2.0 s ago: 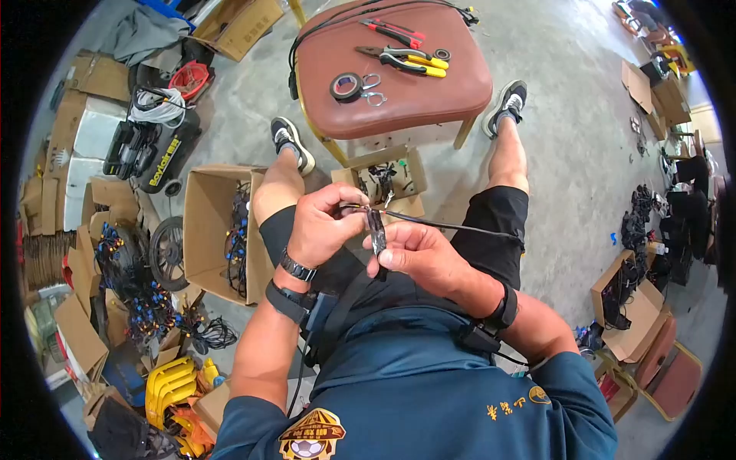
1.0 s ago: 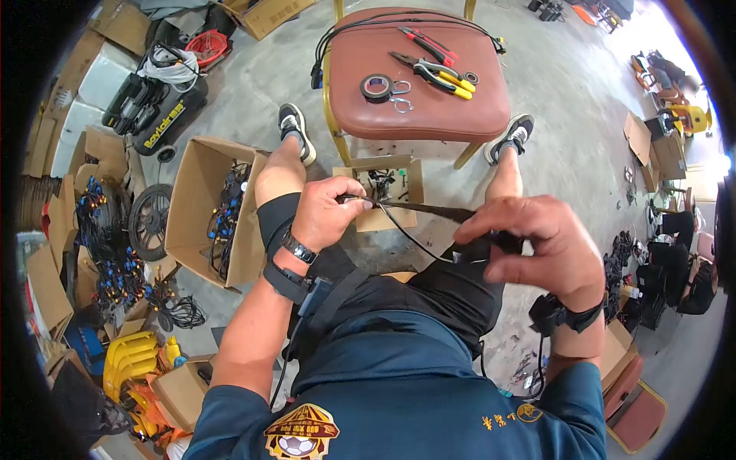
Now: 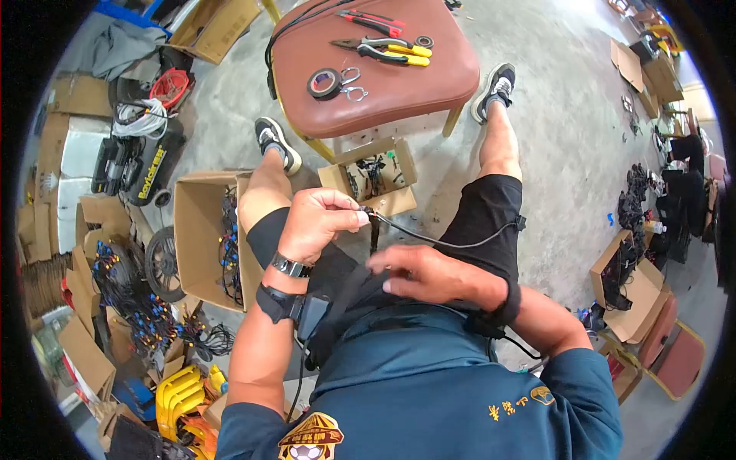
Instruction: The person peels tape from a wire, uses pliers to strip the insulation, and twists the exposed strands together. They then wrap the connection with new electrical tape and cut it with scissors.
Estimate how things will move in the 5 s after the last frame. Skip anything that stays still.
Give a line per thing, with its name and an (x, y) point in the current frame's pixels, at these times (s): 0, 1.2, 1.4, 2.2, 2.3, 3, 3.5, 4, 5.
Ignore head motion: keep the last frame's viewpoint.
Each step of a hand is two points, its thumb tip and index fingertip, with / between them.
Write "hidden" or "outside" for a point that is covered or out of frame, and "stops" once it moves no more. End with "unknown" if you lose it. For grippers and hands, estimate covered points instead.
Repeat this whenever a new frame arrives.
black cable with stripped wires: (437, 242) (446, 240) (440, 238) (441, 222) (438, 223) (416, 224) (416, 250) (428, 255) (441, 241)
strip of black electrical tape: (375, 236) (367, 232) (365, 231) (376, 245) (373, 246) (370, 248) (405, 188) (388, 198) (373, 232)
left hand: (362, 218)/(357, 209) (371, 248)/(373, 239) (359, 226)/(359, 205) (360, 230)/(363, 217) (358, 230)/(360, 217) (338, 210)/(336, 198) (368, 239)/(359, 229) (368, 247)/(357, 240) (376, 244)/(369, 222)
right hand: (390, 288)/(375, 269) (369, 244)/(371, 240) (369, 254)/(376, 258) (382, 260)/(368, 260) (377, 262)/(368, 265) (399, 303)/(387, 293) (443, 204)/(431, 179) (404, 179)/(391, 146) (371, 235)/(370, 225)

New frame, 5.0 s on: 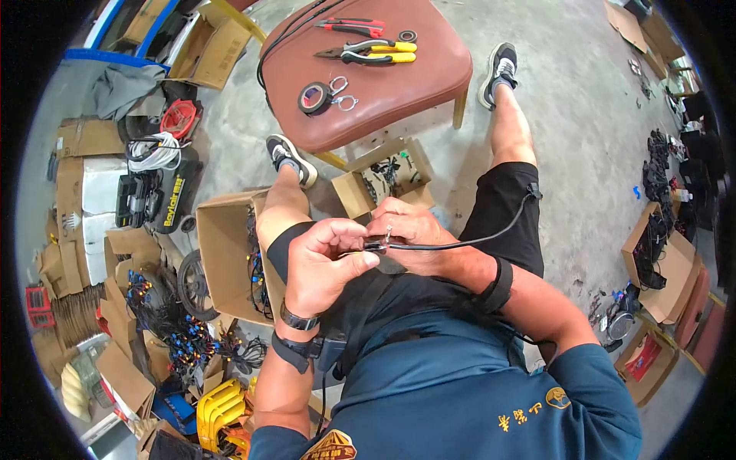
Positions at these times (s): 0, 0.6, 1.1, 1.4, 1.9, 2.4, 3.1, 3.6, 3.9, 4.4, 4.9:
black cable with stripped wires: (443, 246) (444, 229) (440, 233) (439, 226) (433, 216) (447, 228) (450, 213) (445, 229) (443, 235) (440, 226) (440, 235)
strip of black electrical tape: (375, 243) (372, 252) (376, 252) (378, 257) (377, 261) (387, 265) (386, 256) (387, 256) (388, 259) (382, 256) (387, 251)
left hand: (375, 256)/(366, 235) (366, 235)/(363, 228) (362, 238)/(363, 227) (363, 240)/(362, 229) (360, 247)/(357, 239) (380, 249)/(381, 231) (386, 225)/(383, 213) (369, 244)/(384, 217) (371, 247)/(382, 223) (364, 235)/(364, 213) (364, 244)/(367, 216)
right hand: (375, 245)/(371, 236) (372, 274)/(391, 273) (377, 274)/(395, 282) (379, 276)/(391, 286) (386, 283)/(397, 283) (395, 280)/(412, 275) (390, 281)/(405, 278) (394, 280)/(404, 282) (395, 282)/(402, 283) (390, 283)/(405, 280) (394, 267)/(396, 266)

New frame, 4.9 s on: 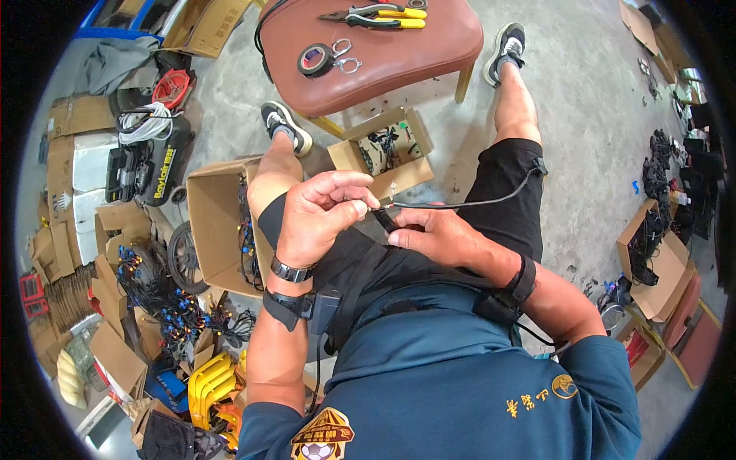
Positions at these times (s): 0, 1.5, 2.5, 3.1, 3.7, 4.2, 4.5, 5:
black cable with stripped wires: (446, 206) (446, 200) (448, 214) (449, 219) (452, 203) (453, 190) (451, 197) (454, 202)
strip of black electrical tape: (386, 221) (380, 215) (388, 224) (391, 232) (385, 218) (385, 206) (388, 212) (397, 216)
left hand: (364, 211)/(369, 182) (366, 216)/(373, 192) (369, 223)/(370, 187) (371, 228)/(375, 196) (361, 214)/(371, 185) (358, 197)/(367, 168) stops
right hand: (394, 239)/(395, 237) (381, 220)/(381, 226) (398, 225)/(392, 236) (399, 240)/(399, 247) (396, 225)/(390, 222) (395, 214)/(392, 214) (399, 219)/(397, 219) (409, 225)/(406, 226)

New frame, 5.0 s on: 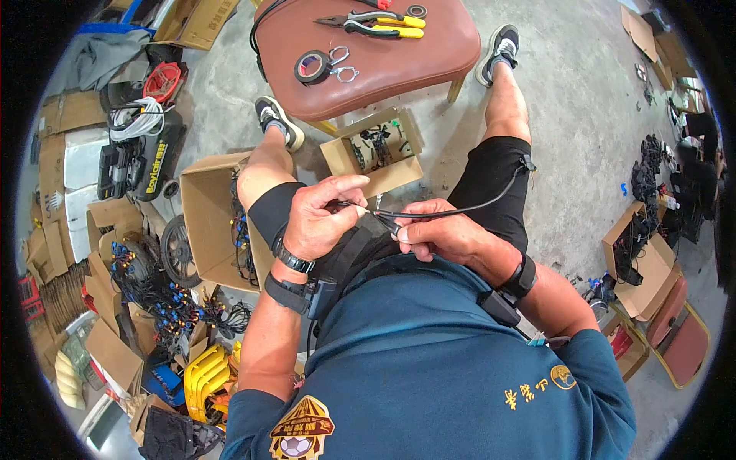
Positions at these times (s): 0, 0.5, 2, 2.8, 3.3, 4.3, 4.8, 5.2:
black cable with stripped wires: (443, 213) (419, 166) (391, 247) stops
strip of black electrical tape: (390, 225) (412, 249) (392, 204) (353, 248) (305, 223) (365, 192) (312, 173) (323, 173)
left hand: (357, 210)/(365, 179) (321, 175)/(323, 145) (370, 206)/(373, 211) (322, 223)/(334, 225) (234, 174)/(264, 174) (355, 157)/(371, 166) (308, 157)/(313, 151) (322, 171)/(328, 162)
right hand: (401, 234)/(398, 234) (410, 247)/(402, 247) (411, 199)/(393, 181) (478, 226)/(474, 217) (333, 259)/(338, 249) (378, 198)/(367, 183) (362, 126)/(344, 101) (320, 69)/(302, 63)

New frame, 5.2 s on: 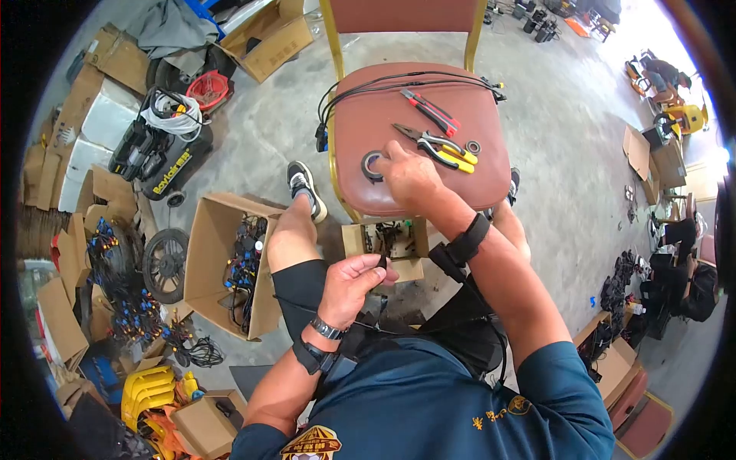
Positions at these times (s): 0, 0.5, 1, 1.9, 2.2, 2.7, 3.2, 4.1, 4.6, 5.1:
strip of black electrical tape: (382, 270) (384, 261) (393, 272) (411, 279) (412, 282) (407, 296) (406, 297) (406, 281) (396, 277) (406, 272)
small silver scissors: (397, 177) (392, 178) (402, 259) (424, 294) (424, 295) (422, 294) (419, 292) (422, 195) stops
roll of black electrical tape: (375, 166) (381, 144) stops
left hand: (382, 269)/(387, 263) (383, 262)/(386, 251) (396, 259)/(397, 253) (409, 280)/(405, 256) (408, 283)/(405, 256) (409, 282)/(405, 251) (407, 280)/(403, 249) (400, 273)/(397, 254) (392, 268)/(386, 245) (394, 272)/(387, 242)
right hand: (393, 177)/(380, 165) (408, 182)/(405, 175) (411, 267)/(401, 254) (434, 318)/(427, 296) (431, 318)/(423, 298) (428, 315)/(421, 299) (427, 314)/(422, 300) (438, 203)/(433, 192) (421, 254)/(398, 223) (414, 287)/(410, 282)

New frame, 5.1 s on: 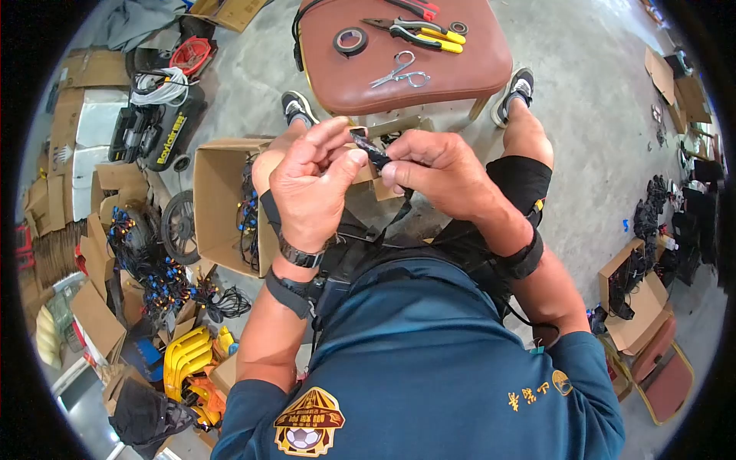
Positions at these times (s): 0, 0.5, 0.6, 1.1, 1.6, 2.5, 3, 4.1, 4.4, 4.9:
black cable with stripped wires: (403, 246) (403, 246) (390, 245) (386, 223) (329, 212) (324, 220) (326, 220) (323, 215) (330, 218) (357, 225)
strip of black electrical tape: (375, 155) (409, 173) (402, 178) (406, 198) (375, 216) (356, 219) (368, 209) (346, 205) (355, 207) (376, 218)
left hand: (357, 156)/(344, 122) (299, 235)/(310, 220) (307, 238)/(314, 224) (326, 206)/(324, 194) (336, 220)/(332, 206) (339, 222)/(335, 201) (341, 222)/(336, 210) (329, 223)/(325, 211) (334, 227)/(330, 215) (360, 238)/(357, 226)
right hand: (389, 173)/(384, 169) (422, 190)/(407, 166) (418, 195)/(399, 169) (421, 203)/(400, 178) (392, 222)/(367, 201) (366, 215)/(344, 197) (370, 239)/(353, 195) (362, 214)/(348, 201) (369, 213)/(357, 196) (396, 221)/(381, 212)

